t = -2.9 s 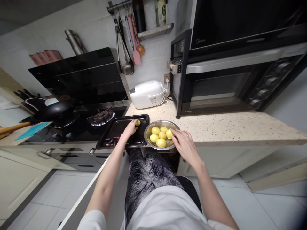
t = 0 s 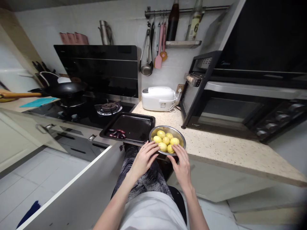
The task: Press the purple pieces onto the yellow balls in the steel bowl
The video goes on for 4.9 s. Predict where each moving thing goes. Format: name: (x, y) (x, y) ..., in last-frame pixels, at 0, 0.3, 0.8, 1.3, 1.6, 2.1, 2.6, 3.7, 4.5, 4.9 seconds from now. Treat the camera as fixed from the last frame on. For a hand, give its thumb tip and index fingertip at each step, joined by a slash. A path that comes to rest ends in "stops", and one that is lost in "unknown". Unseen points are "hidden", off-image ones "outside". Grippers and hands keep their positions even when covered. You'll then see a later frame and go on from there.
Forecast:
left hand: (158, 155)/(163, 148) (151, 151)/(155, 145) (126, 137)/(123, 128) (125, 137)/(126, 134) (126, 136)/(127, 135) (127, 132)/(130, 132) (134, 127)/(135, 125) (151, 153)/(153, 151) (152, 154)/(154, 154) (154, 157)/(158, 157)
right hand: (169, 156)/(171, 146) (171, 155)/(173, 147) (167, 157)/(164, 151) (170, 157)/(167, 153) (171, 157)/(167, 153) (176, 156)/(173, 152) (170, 151)/(168, 146) (153, 156)/(154, 151) (168, 135)/(167, 134) (171, 140)/(169, 140)

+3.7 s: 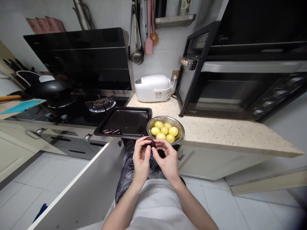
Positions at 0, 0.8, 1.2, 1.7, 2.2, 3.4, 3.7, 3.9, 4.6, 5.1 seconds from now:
reddish purple piece: hidden hidden hidden (158, 145) (170, 130) (170, 126) stops
oblong dark purple piece: hidden hidden hidden hidden hidden hidden hidden (157, 143) (168, 136) (172, 132)
left hand: (150, 146)/(152, 143) (151, 147)/(153, 146) (153, 149)/(157, 148) (154, 150)/(160, 149) (153, 148)/(155, 143) (154, 149)/(157, 144) (154, 149)/(156, 143) (157, 150)/(156, 143) (157, 151)/(159, 145) (158, 152)/(163, 148)
right hand: (153, 148)/(153, 143) (166, 125)/(165, 124) (169, 130)/(167, 130) (161, 147)/(157, 143) (172, 134)/(168, 131) (170, 129)/(167, 128) (173, 130)/(169, 130) (171, 139)/(168, 141) (169, 140)/(166, 138) (174, 133)/(169, 132)

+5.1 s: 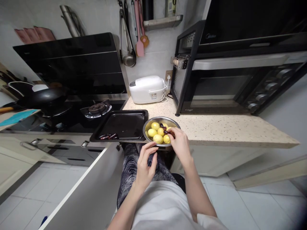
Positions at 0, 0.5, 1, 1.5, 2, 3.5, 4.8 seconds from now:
oblong dark purple piece: hidden hidden hidden hidden hidden (156, 159) (164, 132)
left hand: (155, 155)/(159, 150) (151, 151)/(154, 146) (117, 135)/(114, 130) (119, 138)/(113, 136) (119, 137)/(115, 139) (137, 144)/(141, 151) (142, 151)/(145, 158)
right hand: (170, 134)/(166, 133) (171, 137)/(169, 137) (169, 139)/(167, 138) (168, 139)/(166, 139) (169, 138)/(167, 139) (150, 157)/(148, 155) (165, 132)/(164, 131)

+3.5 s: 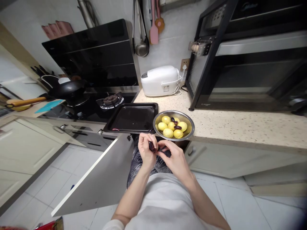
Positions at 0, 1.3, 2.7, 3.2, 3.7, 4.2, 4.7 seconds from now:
oblong dark purple piece: (165, 153) (175, 126) hidden hidden (174, 129) stops
left hand: (147, 136)/(150, 143) (151, 143)/(153, 150) (159, 140)/(161, 150) (158, 140)/(161, 148) (152, 140)/(157, 144) (158, 142)/(159, 144) (166, 144)/(166, 140)
right hand: (159, 150)/(157, 148) (176, 126)/(175, 125) (172, 125)/(167, 125) (173, 128)/(168, 127) (159, 155)/(155, 152) (165, 150)/(159, 148) (174, 145)/(167, 142)

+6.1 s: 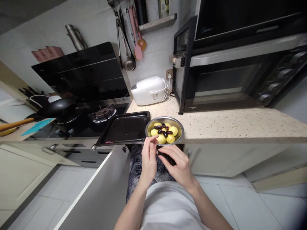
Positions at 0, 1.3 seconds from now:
dark purple piece: (157, 153) (169, 130)
left hand: (152, 142)/(159, 137) (156, 154)/(159, 146)
right hand: (162, 155)/(158, 153) (167, 128)/(165, 130)

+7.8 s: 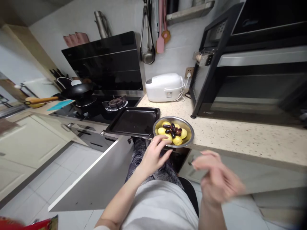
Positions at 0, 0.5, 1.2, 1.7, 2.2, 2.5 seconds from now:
left hand: (171, 150)/(173, 143) (178, 146)/(184, 128) (180, 139)/(182, 132) (181, 133)/(181, 129) (182, 135)/(180, 131) (181, 132)/(181, 129)
right hand: (199, 155)/(191, 154) (181, 140)/(181, 133) (179, 139)/(177, 129) (181, 139)/(178, 133) stops

